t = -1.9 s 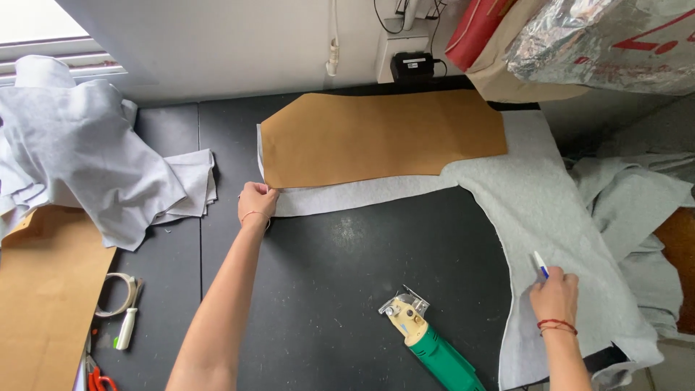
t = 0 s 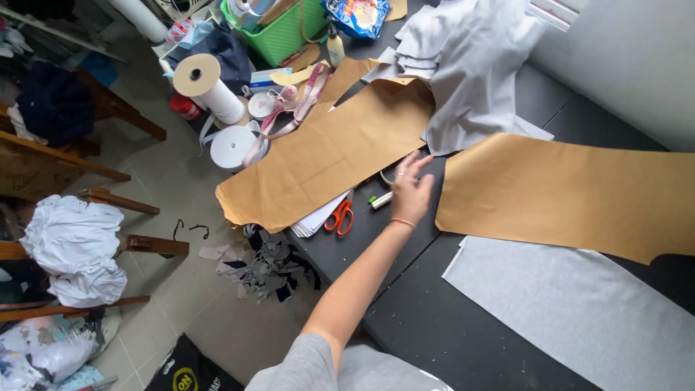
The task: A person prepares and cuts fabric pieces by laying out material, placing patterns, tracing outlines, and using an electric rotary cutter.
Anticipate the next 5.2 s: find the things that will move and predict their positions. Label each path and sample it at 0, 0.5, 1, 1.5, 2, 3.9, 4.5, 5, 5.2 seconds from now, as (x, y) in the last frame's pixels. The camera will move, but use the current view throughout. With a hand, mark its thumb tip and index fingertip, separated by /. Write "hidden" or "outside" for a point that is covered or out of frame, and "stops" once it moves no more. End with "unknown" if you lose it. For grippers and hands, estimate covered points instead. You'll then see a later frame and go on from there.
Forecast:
large brown paper sleeve pattern: (326, 154) (323, 150) (317, 144) (432, 243) (523, 320) (576, 154) stops
small brown paper pocket pattern: hidden hidden (312, 170) (312, 170) (312, 170) (312, 170) (310, 163) (507, 282) (531, 266)
blue and white pen: hidden hidden hidden outside outside (611, 374) (560, 333) (582, 325) (597, 331)
left hand: (425, 175)/(423, 154) (359, 170)/(352, 166) (287, 139)/(285, 149) (427, 168)/(432, 173) (495, 210)/(520, 214) (358, 158)/(360, 148) (289, 179)/(274, 163) (479, 246)/(481, 233) (507, 233)/(515, 218)

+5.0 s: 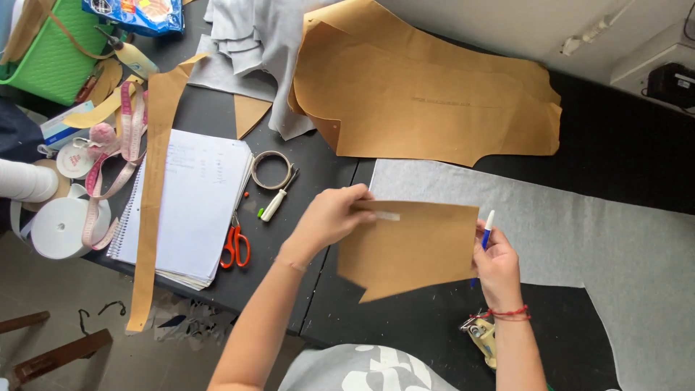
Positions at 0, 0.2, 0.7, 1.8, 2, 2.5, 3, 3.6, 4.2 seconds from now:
small brown paper pocket pattern: (407, 245) (427, 211) (429, 195) (424, 188) (424, 188) (424, 185) (415, 183) (422, 188) (424, 184)
blue and white pen: (483, 244) (498, 237) (493, 222) (559, 232) (469, 205) (392, 168) (437, 169) (422, 223) (419, 218)
left hand: (373, 219)/(370, 207) (399, 187)/(401, 170) (367, 153)/(379, 149) (423, 217)/(433, 195) (427, 236)/(439, 211) (421, 232)/(434, 215) (376, 210)/(386, 206) (370, 204)/(379, 206) (387, 220)/(390, 203)
right hand: (471, 236)/(474, 223) (490, 214)/(486, 215) (479, 207)/(484, 203) (572, 227)/(546, 226) (456, 205)/(460, 200) (384, 176)/(383, 175) (419, 160)/(431, 162) (403, 221)/(398, 219) (401, 225)/(402, 222)

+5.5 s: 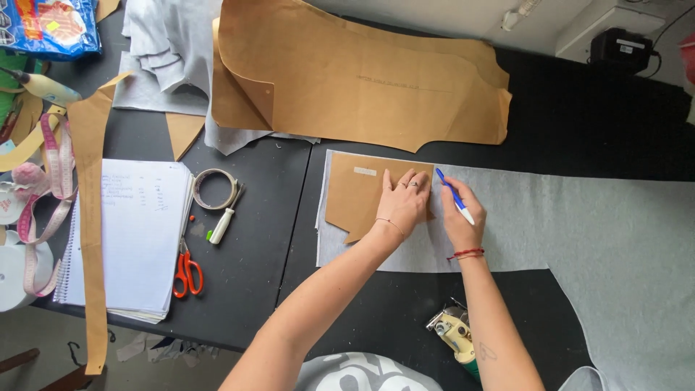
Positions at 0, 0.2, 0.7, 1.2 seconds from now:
blue and white pen: (455, 195) (454, 196) (459, 240) (514, 314)
left hand: (419, 201)/(432, 182) (417, 202)/(430, 180) (418, 220)/(427, 180) (401, 216)/(432, 199)
right hand: (445, 187)/(446, 178) (444, 188)/(443, 178) (451, 232)/(445, 227) (515, 303)/(537, 301)

